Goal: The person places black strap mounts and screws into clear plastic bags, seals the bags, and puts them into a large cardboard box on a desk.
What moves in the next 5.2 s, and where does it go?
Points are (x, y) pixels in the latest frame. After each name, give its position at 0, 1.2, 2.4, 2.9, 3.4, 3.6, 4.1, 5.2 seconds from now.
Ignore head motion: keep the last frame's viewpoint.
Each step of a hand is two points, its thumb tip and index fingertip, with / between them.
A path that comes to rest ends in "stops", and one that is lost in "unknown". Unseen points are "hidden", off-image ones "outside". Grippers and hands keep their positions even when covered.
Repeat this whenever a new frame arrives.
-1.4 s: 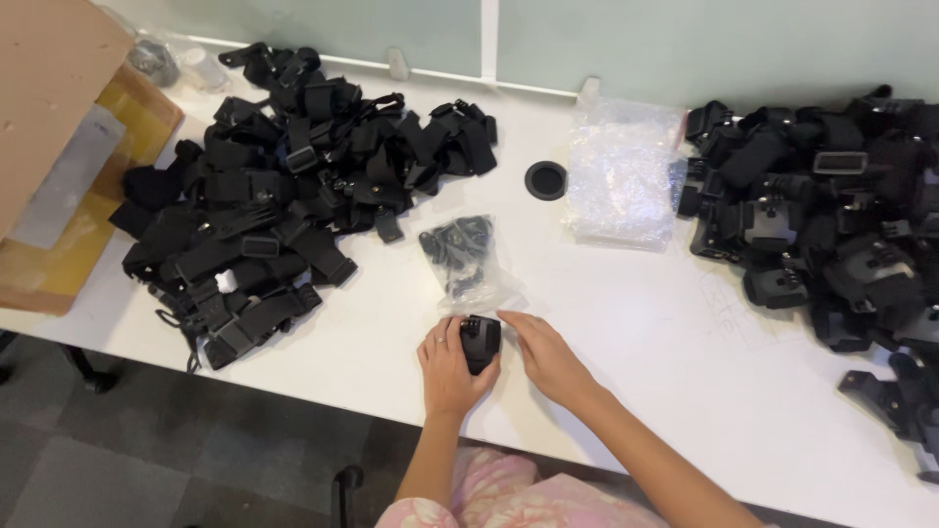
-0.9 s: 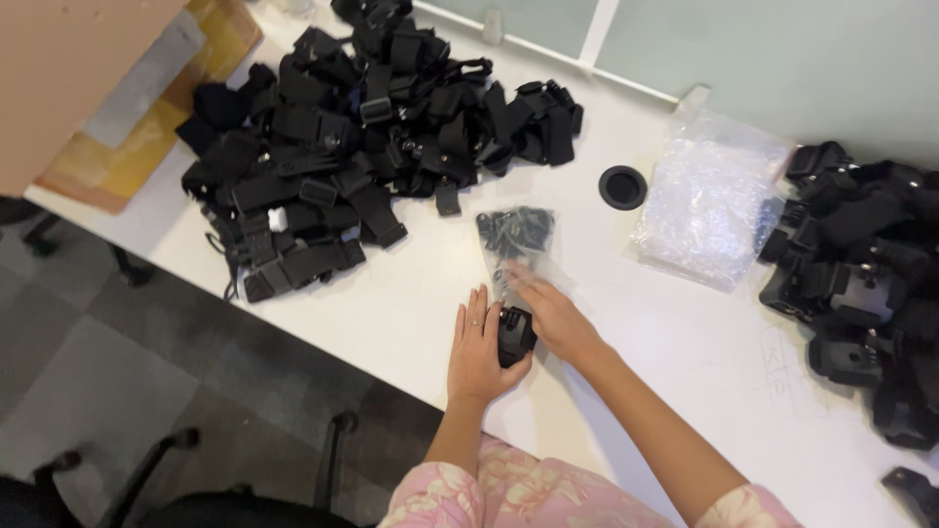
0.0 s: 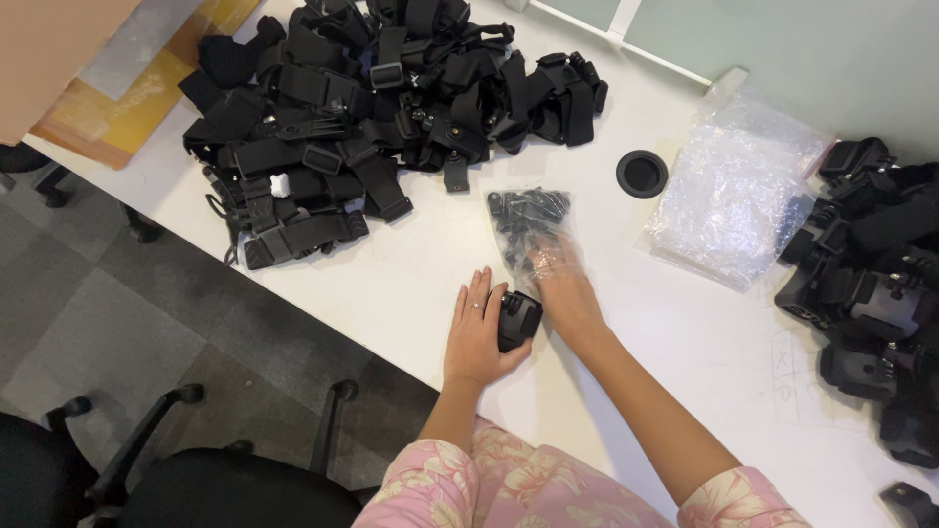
black strap mount: (518, 320) (530, 336) (540, 341) stops
black thumb screw: hidden (579, 337) (562, 342) stops
left hand: (526, 342)/(503, 282) (537, 361)/(522, 298) (547, 364)/(527, 305) stops
right hand: (536, 278)/(530, 246) (591, 354)/(592, 334) (579, 362)/(576, 344) (574, 360)/(572, 341) (576, 341)/(569, 333) (572, 334)/(565, 326) (549, 360)/(565, 359) (544, 370)/(564, 332)

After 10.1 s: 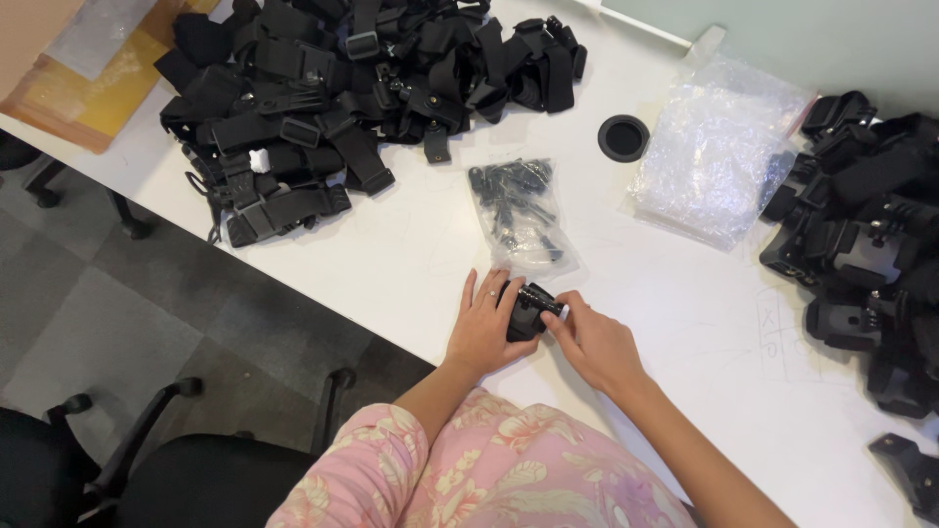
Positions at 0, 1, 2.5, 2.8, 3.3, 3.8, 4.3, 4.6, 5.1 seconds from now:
black strap mount: (530, 311) (528, 310) (528, 309) (532, 310) (619, 313) (688, 328) (692, 331) stops
black thumb screw: (553, 307) (552, 306) (549, 303) (550, 302) (628, 300) (707, 338) (707, 338) (705, 338) (711, 342)
clear plastic zip bag: hidden hidden hidden hidden hidden (729, 163) (728, 172) (715, 173) (699, 211)
left hand: (535, 342)/(519, 279) (536, 339)/(519, 278) (529, 337)/(520, 277) (530, 336)/(517, 275) (607, 335)/(597, 265) (682, 229)/(678, 177) (667, 203)/(638, 193) (640, 206)/(638, 191) (619, 183)/(634, 173)
right hand: (551, 315)/(562, 307) (549, 313)/(565, 313) (545, 303)/(555, 324) (546, 307)/(559, 322) (654, 295)/(599, 297) (674, 325)/(674, 313) stops

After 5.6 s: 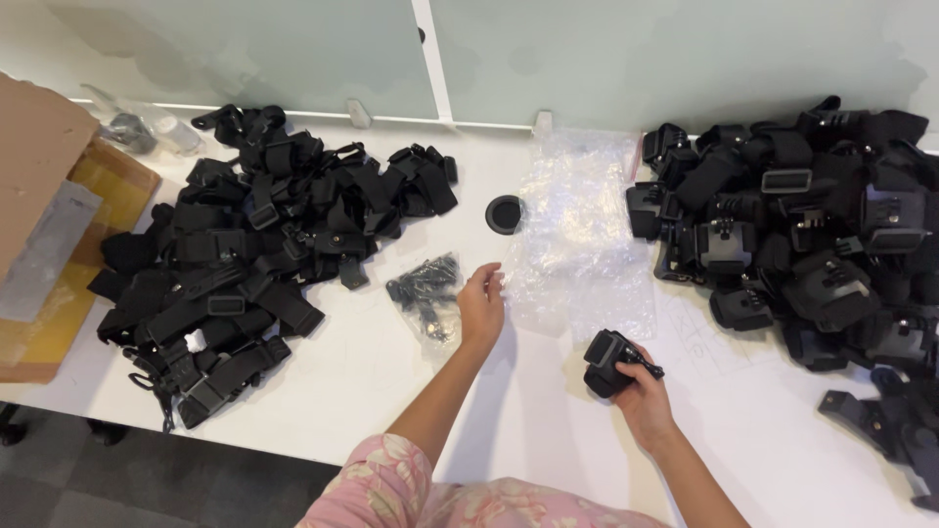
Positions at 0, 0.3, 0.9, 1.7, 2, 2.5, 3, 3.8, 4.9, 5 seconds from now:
black strap mount: (613, 364) (632, 354) (580, 434) (575, 411) (549, 397) (491, 433) (491, 433) (491, 433) (487, 416) (485, 414)
clear plastic zip bag: (587, 293) (621, 309) (577, 365) (559, 358) (544, 347) (506, 327) (507, 328) (516, 343) (509, 334) (512, 333)
left hand: (494, 278)/(499, 264) (515, 230)/(515, 214) (558, 314)/(553, 308) (517, 344)/(523, 347) (522, 358)/(527, 356) (527, 362)/(526, 360) (525, 374)/(524, 369) (482, 347)/(491, 339) (497, 348)/(520, 309) (497, 347)/(521, 310)
right hand: (622, 365)/(620, 338) (629, 364)/(636, 326) (576, 436)/(597, 367) (584, 403)/(603, 362) (570, 387)/(564, 352) (545, 368)/(539, 356) (531, 374)/(537, 372) (557, 377)/(565, 385) (514, 440)/(515, 408) (503, 425)/(508, 393)

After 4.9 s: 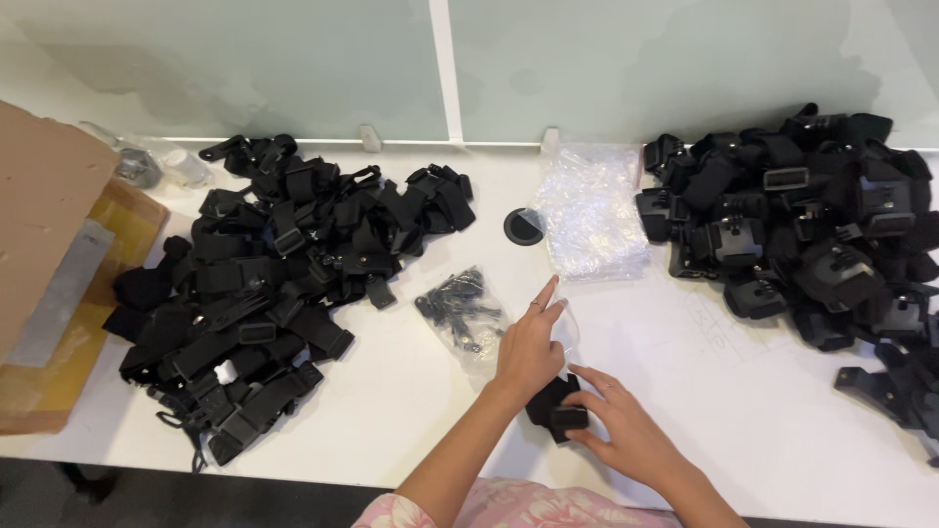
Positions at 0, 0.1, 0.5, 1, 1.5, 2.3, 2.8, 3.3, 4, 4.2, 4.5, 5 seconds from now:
black strap mount: (558, 408) (553, 407) (550, 412) (676, 330) (666, 290) (745, 327) (830, 324) (894, 287) (784, 358) (755, 357) (702, 353) (684, 358)
clear plastic zip bag: (558, 331) (561, 330) (562, 332) (599, 330) (618, 315) (662, 295) (715, 309) (729, 323) (670, 316) (643, 312) (611, 313) (618, 321)
left hand: (545, 346)/(563, 307) (546, 345)/(564, 308) (541, 321)/(566, 310) (571, 318)/(592, 304) (588, 306)/(605, 279) (663, 318)/(686, 255) (696, 318)/(721, 259) (712, 345)/(709, 271) (710, 371)/(723, 287) (674, 363)/(694, 293) (639, 352)/(653, 287) (604, 334)/(610, 285)
right hand: (571, 436)/(568, 404) (557, 422)/(558, 390) (547, 435)/(552, 369) (698, 312)/(689, 305) (678, 286)/(707, 261) (686, 326)/(712, 299) (748, 335)/(755, 302) (848, 291)/(819, 249) (737, 370)/(759, 329) (709, 375)/(738, 337) (681, 374)/(707, 335) (678, 369)/(725, 326)

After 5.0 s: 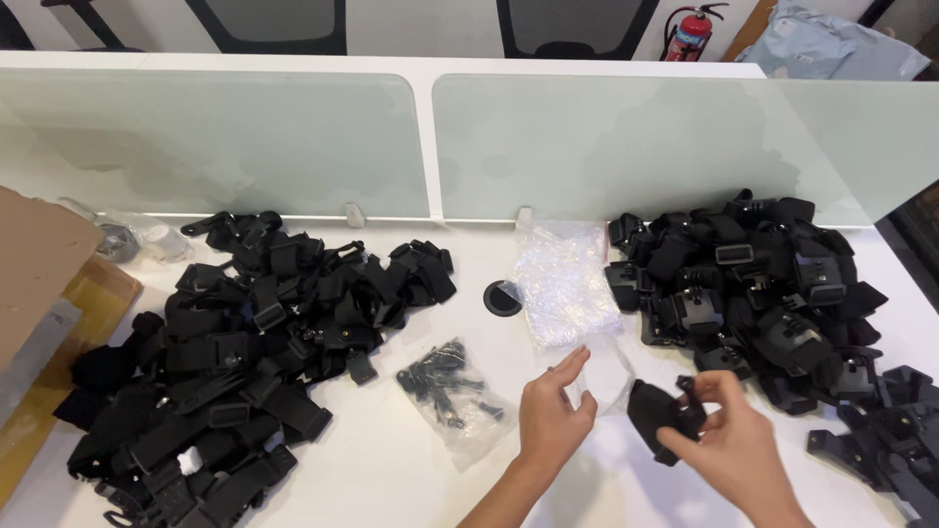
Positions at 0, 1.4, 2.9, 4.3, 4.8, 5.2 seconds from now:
black strap mount: (665, 419) (562, 412) (594, 439) (598, 455) (626, 474) (637, 470)
clear plastic zip bag: (600, 384) (553, 399) (594, 430) (597, 449) (629, 472) (639, 470)
left hand: (588, 397)/(590, 349) (550, 413)/(555, 375) (568, 404)/(581, 389) (568, 435)/(551, 419) (588, 441)/(579, 427) (594, 449)/(586, 423)
right hand: (659, 429)/(697, 385) (576, 424)/(553, 376) (609, 444)/(626, 427) (645, 465)/(643, 452) (690, 467)/(685, 455) (700, 457)/(709, 456)

